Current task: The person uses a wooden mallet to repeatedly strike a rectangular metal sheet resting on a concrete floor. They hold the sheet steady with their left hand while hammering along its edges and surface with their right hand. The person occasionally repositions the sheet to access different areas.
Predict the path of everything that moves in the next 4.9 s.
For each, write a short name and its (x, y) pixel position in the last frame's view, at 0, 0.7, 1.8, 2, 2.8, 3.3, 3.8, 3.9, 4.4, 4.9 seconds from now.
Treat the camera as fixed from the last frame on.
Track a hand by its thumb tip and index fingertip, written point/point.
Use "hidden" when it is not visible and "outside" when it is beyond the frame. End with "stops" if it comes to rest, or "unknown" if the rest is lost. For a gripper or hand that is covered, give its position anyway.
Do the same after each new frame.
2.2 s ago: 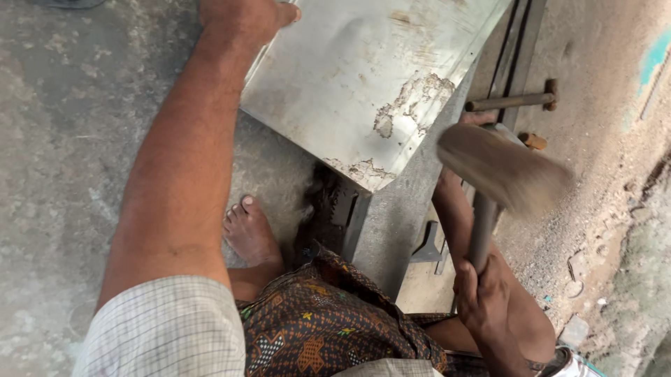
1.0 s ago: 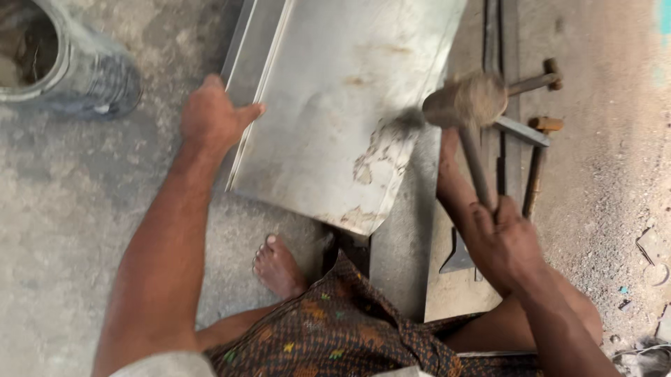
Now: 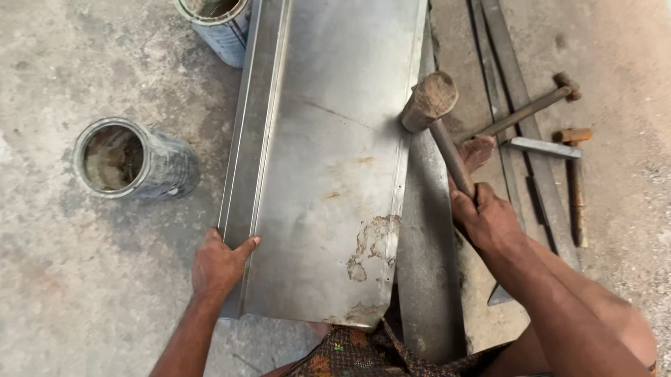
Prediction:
rectangular metal sheet: (325, 131) (358, 162) (350, 171) (355, 174) (347, 168) (366, 156) (367, 152) (355, 152) (341, 145) (335, 133)
wooden mallet: (438, 128) (453, 132) (451, 146) (452, 152) (441, 143) (471, 110) (428, 67) (394, 63) (380, 75) (421, 99)
left hand: (259, 239)/(219, 234) (316, 281)/(266, 279) (322, 291)/(294, 292) (317, 285)/(297, 289) (289, 267)/(286, 261) (290, 240)/(284, 243) (296, 215)/(298, 217) (296, 213)/(296, 216) (284, 212)/(285, 221) (271, 214)/(267, 223)
right hand: (456, 193)/(473, 196) (453, 193)/(464, 190) (433, 215)/(453, 208) (435, 220)/(454, 215) (428, 229)/(453, 207) (455, 223)/(472, 206) (424, 196)/(448, 176) (403, 188)/(433, 160) (396, 180)/(416, 159) (415, 192)/(425, 184)

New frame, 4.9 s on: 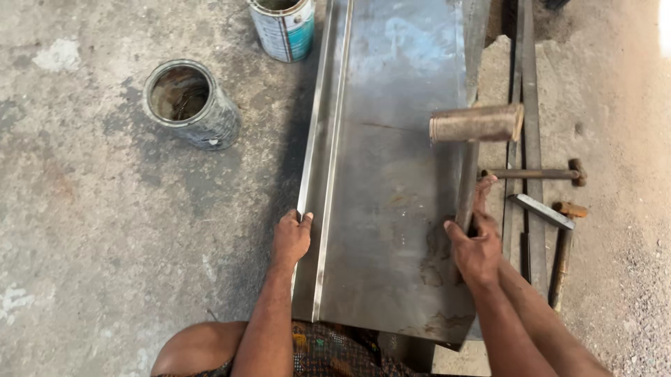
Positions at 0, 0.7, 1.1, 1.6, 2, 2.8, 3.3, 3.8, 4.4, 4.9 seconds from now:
rectangular metal sheet: (388, 157) (384, 170) (382, 180) (390, 178) (389, 177) (387, 177) (391, 177) (390, 176) (389, 175) (383, 180)
wooden mallet: (472, 147) (445, 189) (474, 167) (515, 54) (492, 71) (488, 70) (466, 69) hidden hidden hidden
left hand: (309, 214)/(302, 221) (310, 239)/(302, 244) (321, 251)/(301, 256) (335, 266)/(310, 271) (336, 266)/(309, 271) (340, 267)/(313, 271) (341, 268)/(312, 271) (339, 268)/(313, 273) (336, 269)/(311, 268) (334, 273)/(308, 278)
right hand: (448, 224)/(457, 221) (431, 259)/(442, 245) (454, 241)/(469, 223) (499, 121)/(528, 96) (484, 136)/(504, 104) (479, 99)/(496, 72) (467, 87)/(478, 60) (470, 56)/(479, 42) (466, 68)/(474, 52) (474, 67)/(482, 50)

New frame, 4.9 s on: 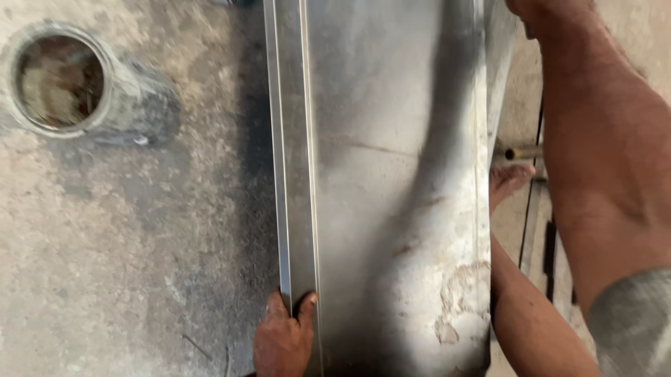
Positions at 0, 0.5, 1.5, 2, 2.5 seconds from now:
rectangular metal sheet: (383, 168) (378, 162) (378, 185) (414, 242) hidden
wooden mallet: hidden (544, 24) (601, 178) (649, 328) outside
left hand: (314, 295)/(285, 293) (311, 283)/(280, 285) (307, 283)/(276, 276) (286, 341)/(249, 309) unknown
right hand: outside (527, 40)/outside (565, 282)/(599, 246) outside/(613, 346) outside

